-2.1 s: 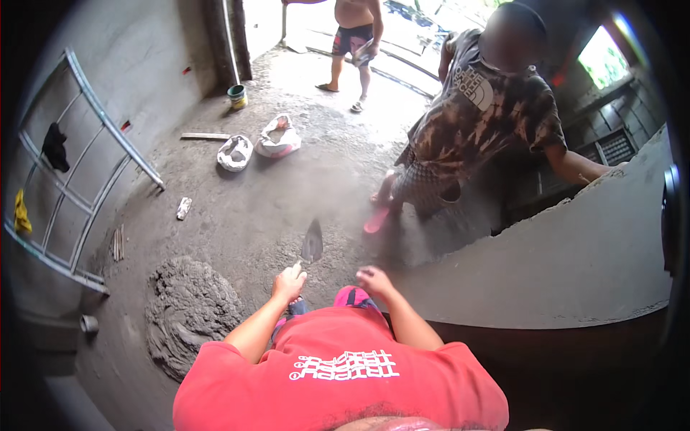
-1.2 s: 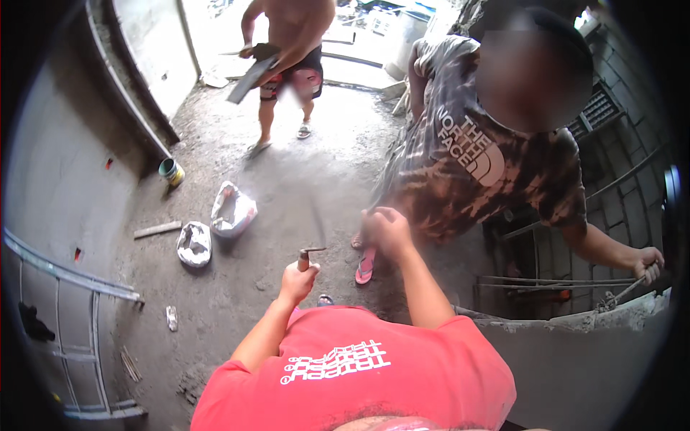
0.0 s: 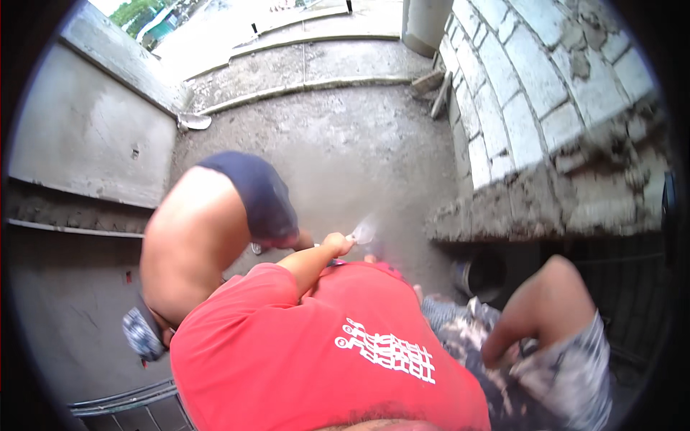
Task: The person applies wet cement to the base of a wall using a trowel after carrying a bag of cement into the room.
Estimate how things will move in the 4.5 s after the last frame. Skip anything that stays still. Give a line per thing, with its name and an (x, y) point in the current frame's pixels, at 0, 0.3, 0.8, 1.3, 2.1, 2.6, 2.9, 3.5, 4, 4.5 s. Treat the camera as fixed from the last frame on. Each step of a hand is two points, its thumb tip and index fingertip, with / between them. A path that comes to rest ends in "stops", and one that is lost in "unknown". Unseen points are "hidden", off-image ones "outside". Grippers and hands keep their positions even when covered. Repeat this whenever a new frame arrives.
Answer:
pointed steel trowel: (362, 233) (361, 164) (321, 99) (278, 71) (232, 29) (215, 29) (211, 29) (203, 30) stops
left hand: (355, 241)/(341, 248) (356, 175)/(345, 184) (319, 104)/(311, 114) (289, 72)/(288, 83) (236, 29)/(239, 34) (227, 51)/(231, 54) (229, 59)/(231, 57) (135, 36)/(129, 40) (129, 18)/(121, 22) (122, 32)/(117, 38)
right hand: (416, 307)/(414, 310) (444, 268)/(442, 268) (440, 136)/(441, 144) (395, 48)/(398, 52) (238, 18)/(245, 25) (215, 31)/(218, 29) (212, 38)/(215, 36) (204, 32)/(207, 32) (220, 27)/(223, 26) (203, 23)/(203, 23)

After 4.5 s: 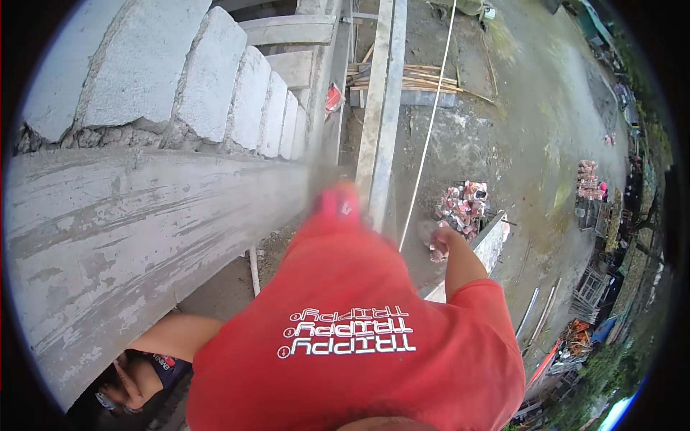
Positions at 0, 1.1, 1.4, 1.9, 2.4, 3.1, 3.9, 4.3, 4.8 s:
pointed steel trowel: (429, 232) (449, 65) outside hidden hidden hidden hidden hidden hidden
left hand: (91, 328)/(76, 311) (315, 66)/(308, 74) outside outside outside outside outside unknown
right hand: (434, 237)/(432, 240) (452, 74)/(452, 79) (448, 1)/(452, 7) (461, 18)/(461, 19) outside outside unknown

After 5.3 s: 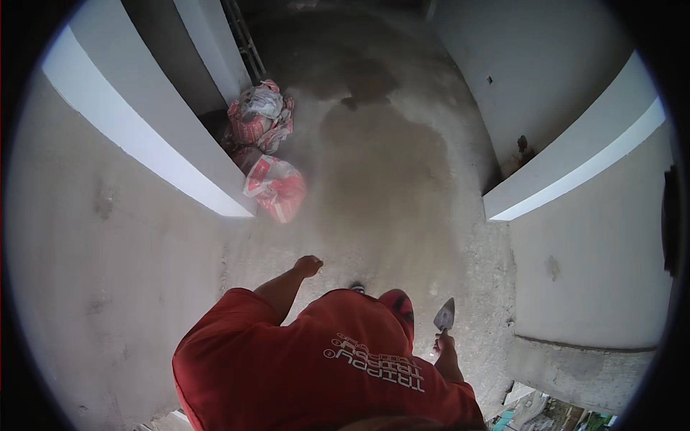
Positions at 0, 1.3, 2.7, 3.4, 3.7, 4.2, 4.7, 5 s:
pointed steel trowel: (444, 317) hidden (284, 107) (254, 106) (258, 108) (272, 93) (306, 96) (349, 122)
white inside-out cement sack: (261, 102) (261, 102) (261, 102) (259, 91) (262, 90) (268, 71) (298, 76) (327, 96)
left hand: (329, 267)/(327, 266) (353, 38)/(351, 40) (296, 91)/(299, 93) (263, 94)/(269, 97) (268, 94)/(273, 98) (286, 77)/(287, 83) (313, 80)/(315, 82) (348, 102)/(350, 104)
right hand: (449, 334)/(442, 341) (432, 95)/(435, 99) (285, 71)/(292, 71) (267, 80)/(269, 82) (259, 85)/(264, 89) (261, 69)/(264, 73) (281, 77)/(284, 81) (307, 98)/(311, 102)

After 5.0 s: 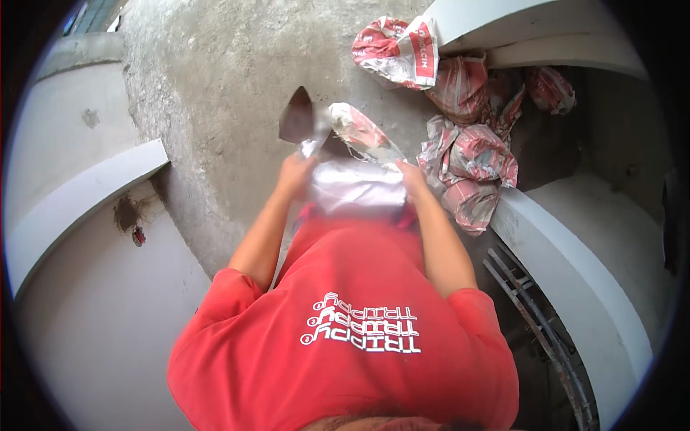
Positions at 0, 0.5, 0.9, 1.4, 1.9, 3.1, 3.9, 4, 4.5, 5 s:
pointed steel trowel: (298, 119) (215, 40) (265, 1) outside (373, 58) (433, 127) outside outside (355, 2) outside
white inside-out cement sack: (356, 165) (285, 35) (317, 1) (354, 20) (436, 42) stops
open red Holcim cement sack: (481, 154) (481, 154) (481, 154) (481, 154) (481, 154) (461, 150) (417, 59) (416, 44) (406, 44) (402, 50)
left hand: (314, 160)/(313, 161) (232, 68)/(232, 73) (262, 28)/(255, 35) (311, 17)/(306, 19) (364, 82)/(356, 85) (435, 147)/(423, 151) outside outside (375, 29)/(358, 21) (391, 31)/(365, 18)
right hand: (397, 159)/(390, 161) (314, 74)/(322, 84) (326, 60)/(331, 68) (384, 128)/(390, 134) (422, 220)/(420, 223) (494, 172)/(489, 179) (431, 99)/(417, 104) (419, 78)/(409, 83) (408, 76)/(397, 81) (396, 100)/(390, 102)

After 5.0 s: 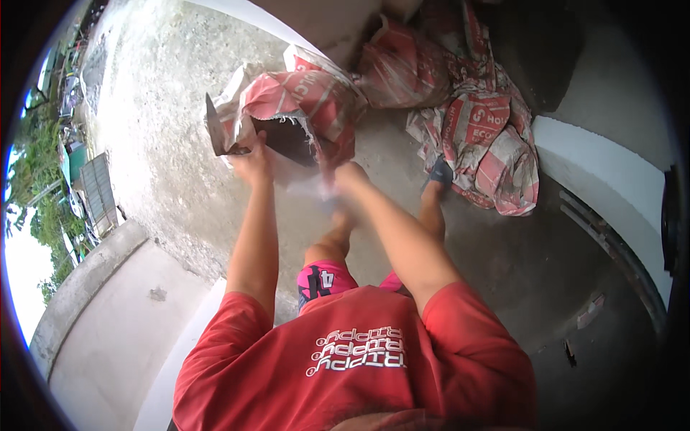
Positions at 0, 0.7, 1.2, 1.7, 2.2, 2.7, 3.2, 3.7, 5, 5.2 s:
pointed steel trowel: (216, 127) (200, 81) (176, 43) (221, 37) (210, 52) (202, 70) (181, 125) (255, 242) (386, 287) (403, 279)
open red Holcim cement sack: (299, 121) (290, 112) (261, 106) (289, 103) (283, 112) (269, 114) (293, 125) stops
left hand: (262, 134)/(236, 143) (232, 105)/(227, 105) (203, 72)/(206, 65) (230, 81)/(233, 73) (217, 78)/(218, 82) (223, 93)/(220, 107) (201, 134)/(207, 151) (262, 264)/(258, 278) (396, 309)/(391, 318) (412, 298)/(405, 310)
right hand: (337, 176)/(337, 177) (346, 166)/(341, 179) (285, 167)/(288, 165) (287, 157)/(286, 161) (281, 161)/(281, 161) (297, 170)/(295, 184) (347, 169)/(355, 174) (522, 200)/(529, 196) (503, 202)/(520, 204) (507, 206)/(503, 212)

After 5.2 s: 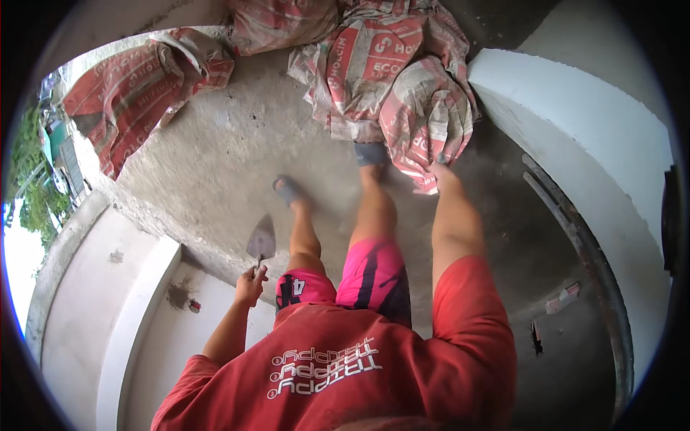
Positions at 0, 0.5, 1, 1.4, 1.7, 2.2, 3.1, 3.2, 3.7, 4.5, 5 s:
pointed steel trowel: (261, 241) (241, 256) (247, 299) (221, 287) (229, 316) (240, 268) (219, 230) (213, 228) (201, 226) (206, 215) (183, 202)
bundled red and white cement sack: (427, 119) (437, 115) (350, 146) (227, 171) (197, 139) (223, 115) stops
dusty part-filled red cement sack: (282, 22) (282, 22) (282, 22) (282, 22) (282, 22) (282, 22) (275, 10) (274, 6) (279, 26) stops
flattened red Holcim cement sack: (364, 65) (364, 65) (364, 65) (364, 65) (364, 65) (364, 65) (364, 65) (364, 65) (364, 65) (397, 107) (430, 188)
left hand: (266, 265)/(264, 276) (248, 282)/(248, 288) (256, 312)/(264, 318) (231, 303)/(239, 310) (236, 324)/(244, 330) (244, 289)/(250, 296) (225, 253)/(231, 265) (220, 253)/(225, 264) (206, 248)/(209, 257) (205, 241)/(207, 245) (187, 228)/(186, 222)
right hand: (430, 164)/(427, 171) (431, 161)/(444, 165) (397, 165)/(408, 161) (256, 174)/(275, 172) (211, 138)/(222, 134) (247, 62)/(258, 48) (297, 23)/(304, 14) (287, 23)/(292, 15) (289, 103)/(302, 88) (395, 152)/(406, 151) (473, 280)/(474, 262)

